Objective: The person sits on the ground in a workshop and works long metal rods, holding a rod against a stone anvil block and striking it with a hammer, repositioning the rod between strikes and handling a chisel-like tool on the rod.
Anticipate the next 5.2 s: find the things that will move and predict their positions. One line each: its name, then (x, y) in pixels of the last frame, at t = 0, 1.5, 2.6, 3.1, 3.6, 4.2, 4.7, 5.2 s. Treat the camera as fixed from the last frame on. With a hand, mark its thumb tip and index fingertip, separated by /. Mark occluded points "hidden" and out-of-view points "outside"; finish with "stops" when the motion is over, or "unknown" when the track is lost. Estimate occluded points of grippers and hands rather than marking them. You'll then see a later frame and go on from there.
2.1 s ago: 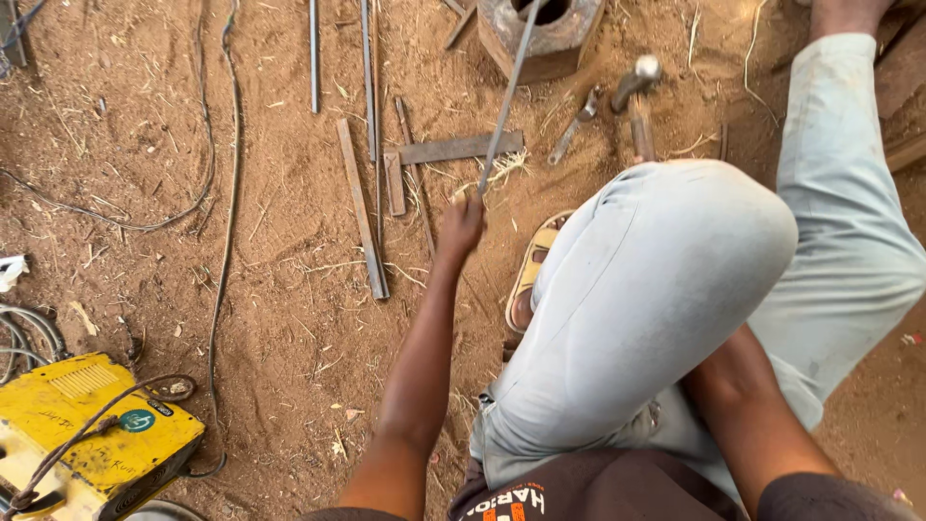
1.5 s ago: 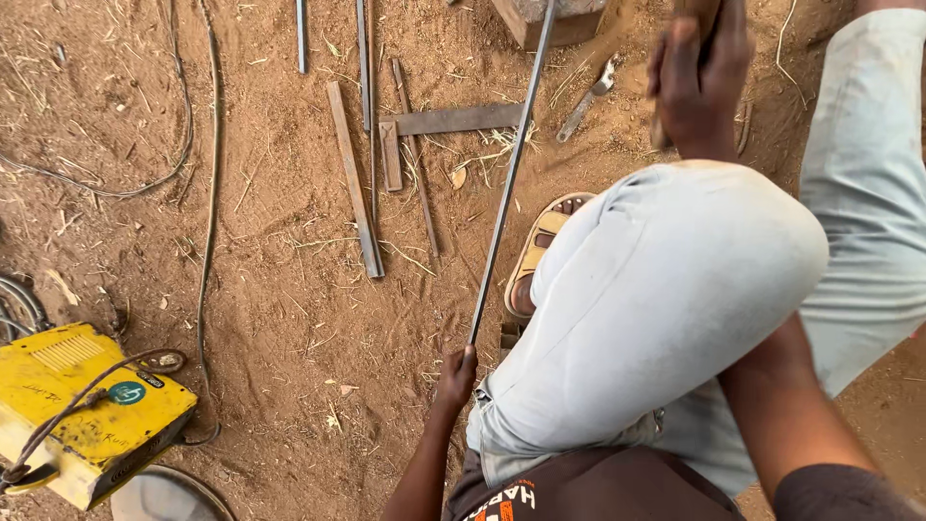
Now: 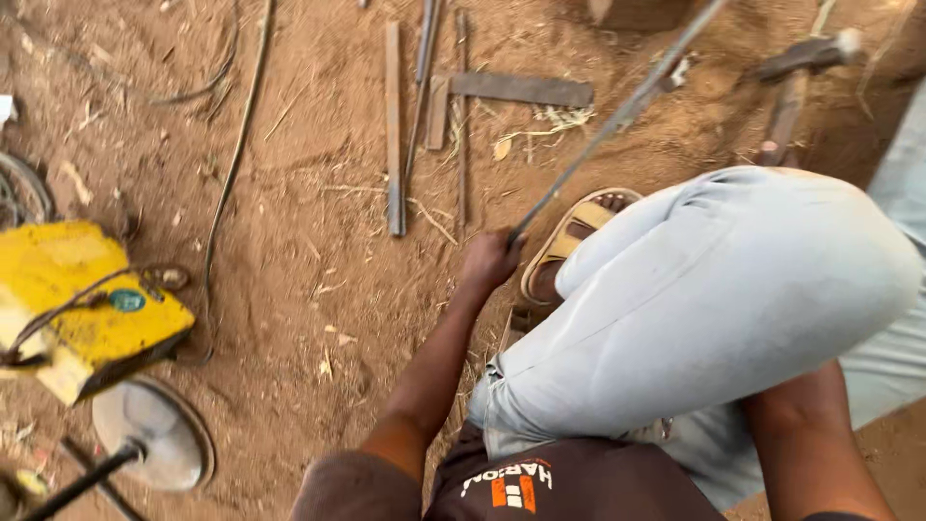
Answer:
wooden-handled hammer: (789, 101) (783, 117) (773, 108) (771, 109) (769, 108) (773, 88) outside outside
long gray metal rod: (637, 101) (716, 39) stops
long gray metal rod: (425, 36) (621, 28) hidden hidden outside (645, 4) (633, 33) (622, 54)
left hand: (525, 240)/(511, 247) (610, 47)/(628, 42) unknown
right hand: (760, 165)/(763, 170) (765, 151)/(758, 169) (752, 129)/(745, 155) (752, 133)/(743, 156) (750, 137)/(740, 160) (756, 128)/(746, 153) outside outside

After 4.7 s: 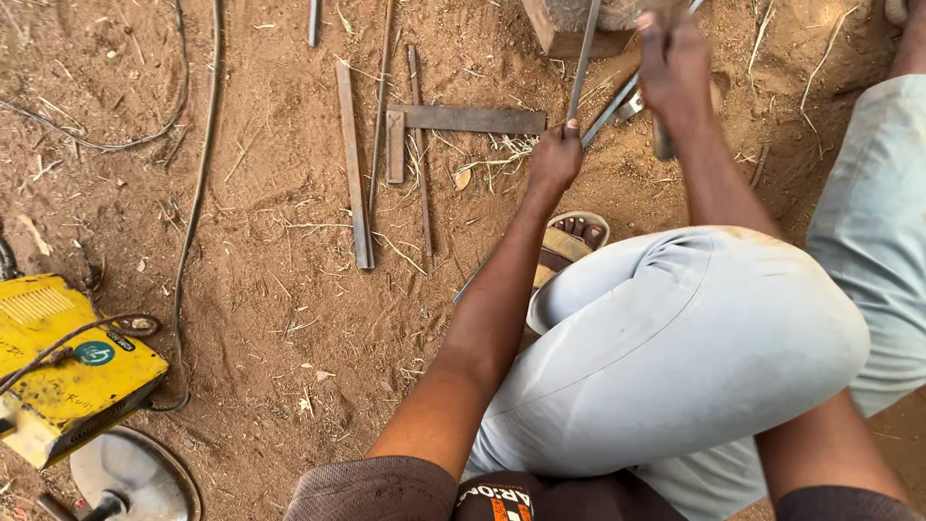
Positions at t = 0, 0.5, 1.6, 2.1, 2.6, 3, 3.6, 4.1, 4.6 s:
wooden-handled hammer: (668, 22) (671, 19) (677, 42) (678, 49) (727, 13) (673, 21) (692, 41) (682, 37) (681, 42)
long gray metal rod: (584, 55) (577, 75) hidden (593, 40) (592, 22) (587, 24) (595, 21) outside outside
left hand: (575, 113)/(576, 141) (560, 154)/(561, 180) unknown
right hand: outside outside/(647, 4) (660, 70)/(670, 84) (664, 77)/(659, 100) outside (652, 10)/outside (685, 54)/(681, 71) (665, 70)/(678, 81) (661, 72)/(666, 85)

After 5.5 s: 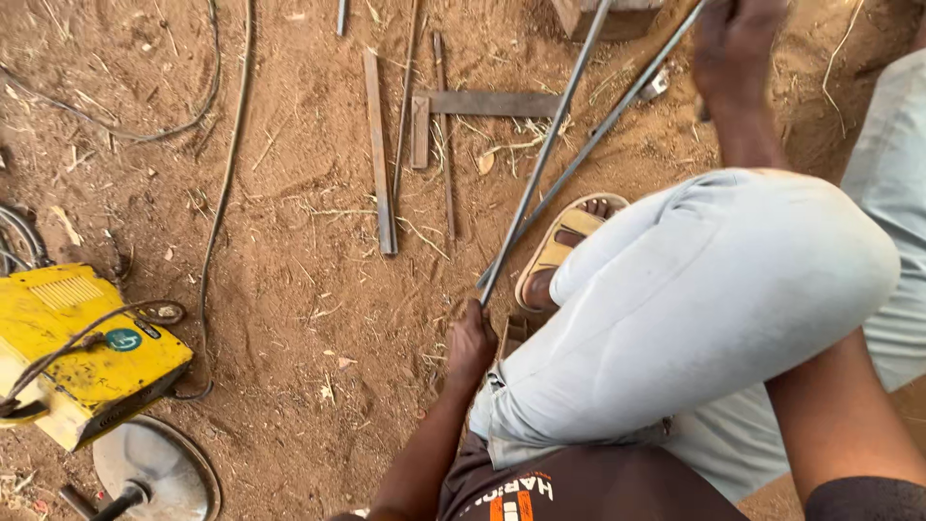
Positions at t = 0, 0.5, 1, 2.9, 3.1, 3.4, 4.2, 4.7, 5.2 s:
wooden-handled hammer: (723, 17) (712, 53) (703, 80) (759, 27) (730, 46) (699, 67) (683, 46) (676, 107) (669, 161)
long gray metal rod: (551, 137) (546, 157) (545, 151) (552, 141) (552, 154) (545, 153) (631, 46) (705, 33) (698, 42)
left hand: (484, 308)/(482, 313) (478, 342)/(472, 339) (467, 349)/(463, 347) (480, 333)/(481, 354) (477, 352)/(475, 377) (477, 337)/(476, 363) (609, 64)/(635, 82) outside outside

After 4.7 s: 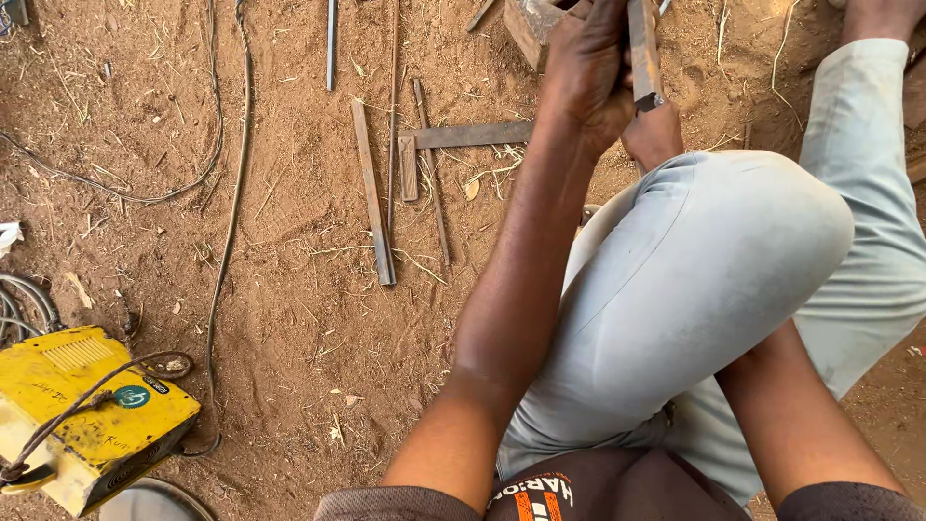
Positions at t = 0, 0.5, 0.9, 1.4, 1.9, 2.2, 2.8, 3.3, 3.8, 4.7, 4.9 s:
wooden-handled hammer: (638, 118) (641, 168) (635, 69) (673, 7) (674, 34) (627, 41) (650, 50) (648, 54) (642, 75) (637, 60) (620, 30)
long gray metal rod: (642, 43) (638, 52) (555, 83) (561, 62) (567, 60) (564, 47) outside outside (546, 86) (541, 159) (540, 151)
left hand: outside/(631, 5) outside/(642, 14) (543, 171)/(549, 192) (553, 113)/(564, 141) (561, 93)/(570, 123) (558, 87)/(572, 114) outside outside (521, 202)/(524, 228) (498, 336)/(500, 341) (497, 334)/(496, 335)
right hand: (610, 94)/(638, 81) (616, 87)/(637, 80) (623, 78)/(626, 94) outside (660, 2)/(651, 22) (617, 41)/(622, 55) (640, 78)/(644, 93) (632, 76)/(642, 87) (636, 104)/(636, 121) outside/(624, 18) (611, 20)/(609, 28)

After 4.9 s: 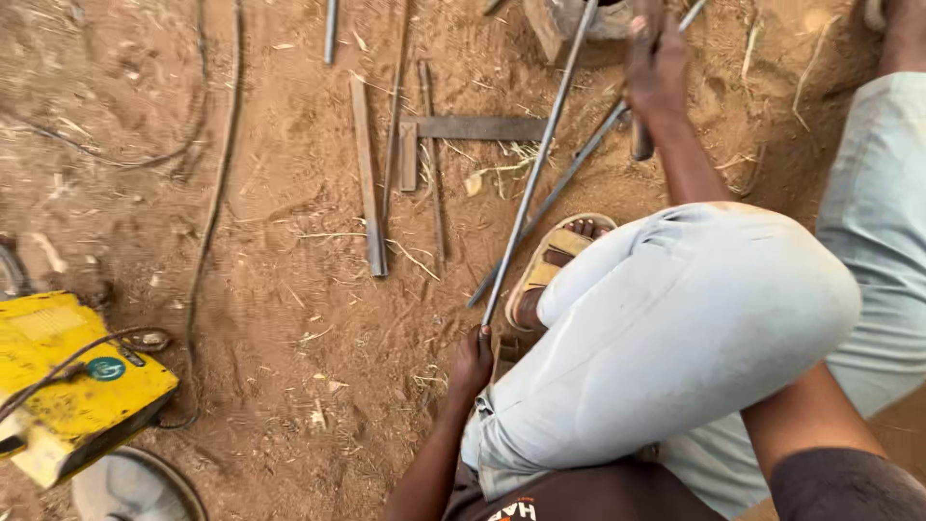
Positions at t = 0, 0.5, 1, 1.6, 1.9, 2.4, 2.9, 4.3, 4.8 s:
wooden-handled hammer: (647, 29) (664, 60) (654, 112) (655, 172) (659, 61) (706, 10) outside (690, 105) (688, 107)
long gray metal rod: (546, 145) (579, 89) (686, 33) (675, 46) (584, 59) (545, 142) (543, 138) (690, 17) (688, 28)
left hand: (486, 329)/(484, 329) (544, 190)/(555, 208) outside/(688, 2) (653, 19)/(691, 40) (558, 180)/(556, 170) (479, 334)/(478, 331) (470, 358)/(468, 353) outside unknown
right hand: (639, 17)/(635, 25) (652, 68)/(648, 93) (641, 76)/(641, 79) (638, 61)/(643, 79) (651, 77)/(645, 97) outside outside (656, 191)/(649, 199) (648, 188)/(644, 197)

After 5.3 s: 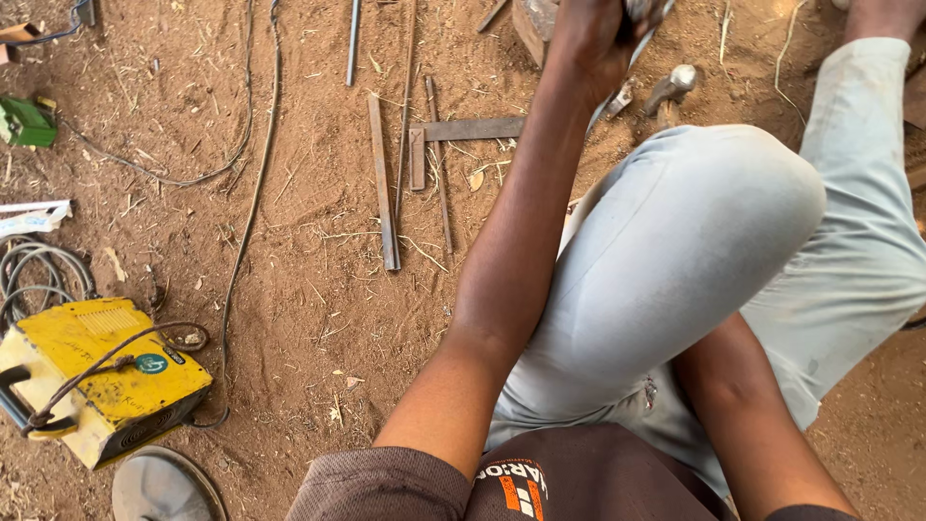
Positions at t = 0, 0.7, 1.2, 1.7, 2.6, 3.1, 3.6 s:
wooden-handled hammer: (668, 94) (672, 91) (644, 61) (644, 56) (698, 115) (692, 70) (632, 32)
long gray metal rod: (637, 12) (561, 75) (566, 66) (565, 53) (571, 45) stops
left hand: outside (554, 131)/(552, 137) (568, 89)/(569, 101) (573, 56)/(573, 73) unknown
right hand: (641, 173)/(640, 184) (661, 144)/(660, 155) (632, 21)/(627, 43) (624, 29)/(625, 35) (818, 2)/(803, 31) (683, 91)/(677, 106) (612, 17)/(620, 33)

